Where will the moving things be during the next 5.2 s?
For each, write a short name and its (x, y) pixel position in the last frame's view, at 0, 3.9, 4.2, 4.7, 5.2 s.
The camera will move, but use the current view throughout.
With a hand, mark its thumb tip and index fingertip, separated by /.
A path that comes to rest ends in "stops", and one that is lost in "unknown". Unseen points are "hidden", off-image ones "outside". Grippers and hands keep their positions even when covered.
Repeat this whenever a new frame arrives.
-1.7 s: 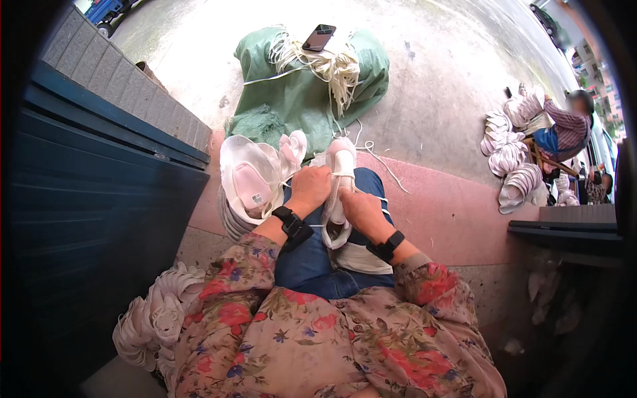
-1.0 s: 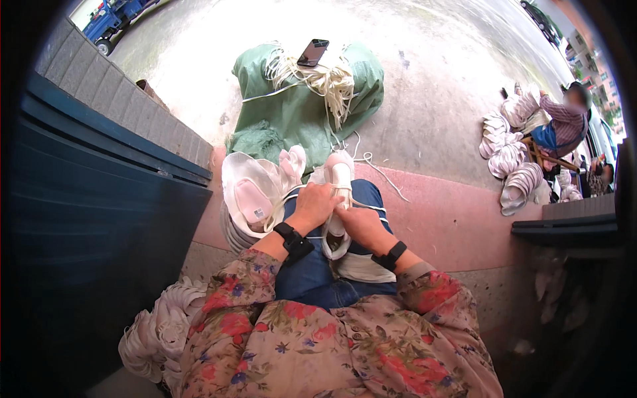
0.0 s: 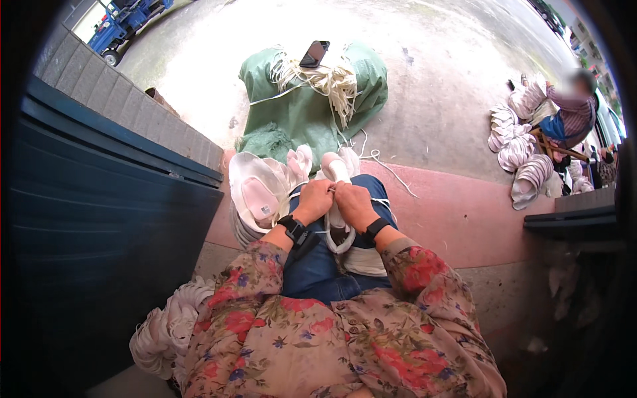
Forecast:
left hand: (333, 191)/(334, 186) (286, 190)/(286, 193) (326, 197)/(328, 196) (325, 193)/(324, 194) (321, 196)/(322, 195)
right hand: (339, 194)/(342, 192) (376, 210)/(374, 213) (359, 193)/(357, 195) (353, 190)/(354, 193) (352, 192)/(358, 198)

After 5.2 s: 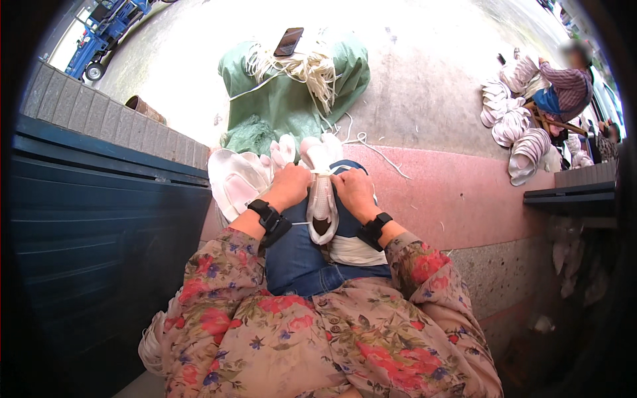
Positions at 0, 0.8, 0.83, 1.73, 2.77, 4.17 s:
white flat shoelace: (321, 173) (319, 173) (320, 173) (324, 163) (437, 172) (322, 172)
left hand: (303, 185)/(303, 184) (308, 189)/(306, 184) (307, 188)/(306, 184) (333, 150)/(330, 139) (341, 163)/(339, 160) (293, 174)/(293, 173)
right hand: (334, 178)/(342, 184) (334, 188)/(336, 185) (335, 187)/(336, 184) (332, 179)/(333, 177) (613, 152)/(604, 157) (329, 190)/(331, 185)

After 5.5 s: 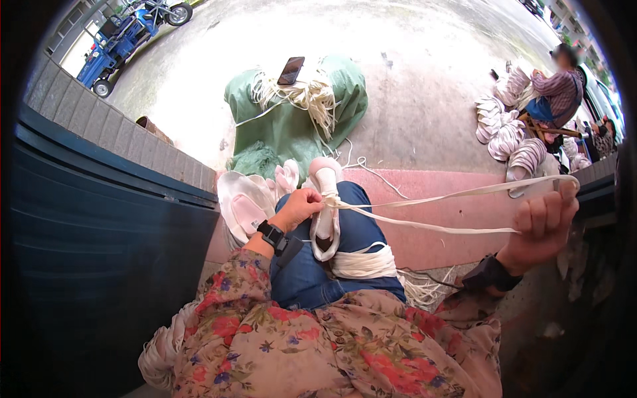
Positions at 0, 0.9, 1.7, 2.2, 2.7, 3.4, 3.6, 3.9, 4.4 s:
white flat shoelace: (408, 209) (396, 208) (419, 207) (420, 208) (324, 200) (309, 204) (311, 203) (319, 201) (323, 201)
left hand: (324, 206)/(322, 203) (318, 198)/(316, 196) (324, 188)/(332, 182) (345, 202)/(349, 194) (195, 188)/(199, 193) (134, 199)/(142, 199) (170, 188)/(178, 184) (296, 217)/(300, 217) (302, 214)/(302, 213)
right hand: (577, 204)/(570, 203) (542, 191)/(532, 191) (615, 212)/(610, 228) (610, 174)/(604, 196) (469, 171)/(468, 183) (332, 218)/(337, 211) (338, 219)/(340, 219) (347, 223)/(344, 226) (345, 212)/(346, 214)

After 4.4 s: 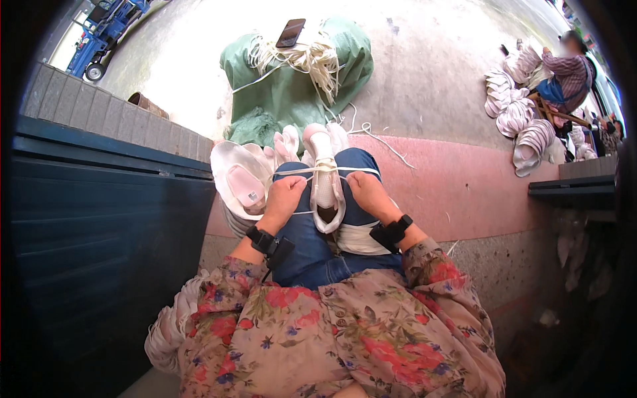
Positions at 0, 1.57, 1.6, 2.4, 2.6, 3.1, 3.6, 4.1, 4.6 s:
white flat shoelace: (325, 168) (336, 165) (337, 165) (341, 154) (349, 154) (421, 173) (443, 194) (337, 174) (327, 166)
left hand: (303, 182)/(303, 181) (328, 174)/(325, 170) (329, 174)/(327, 171) (335, 159)/(333, 153) (347, 155)/(348, 152) (357, 173)/(360, 167) (352, 165)/(357, 163) (309, 171)/(312, 164) (299, 170)/(300, 169)
right hand: (349, 180)/(350, 182) (348, 180)/(354, 179) (348, 180)/(354, 179) (341, 178)/(338, 175) (343, 179)/(342, 175) (563, 175)/(560, 167) (597, 230)/(595, 216) (421, 154)/(418, 165) (324, 187)/(318, 183)

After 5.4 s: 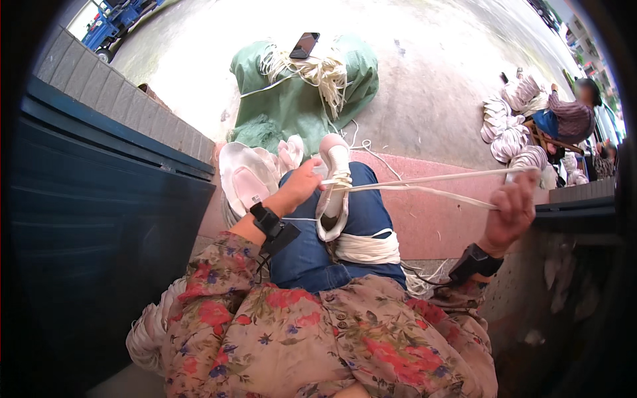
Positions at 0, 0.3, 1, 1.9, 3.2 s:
white flat shoelace: (398, 185) (414, 202) (421, 210) (318, 185) (340, 188)
left hand: (321, 177)/(321, 164) (320, 172)/(323, 164) (335, 185)/(338, 182) (144, 106)/(150, 118) (322, 190)/(319, 189)
right hand: (535, 184)/(536, 177) (566, 210)/(565, 216) (561, 241)/(555, 246) (335, 215)/(337, 219) (326, 219)/(327, 215)

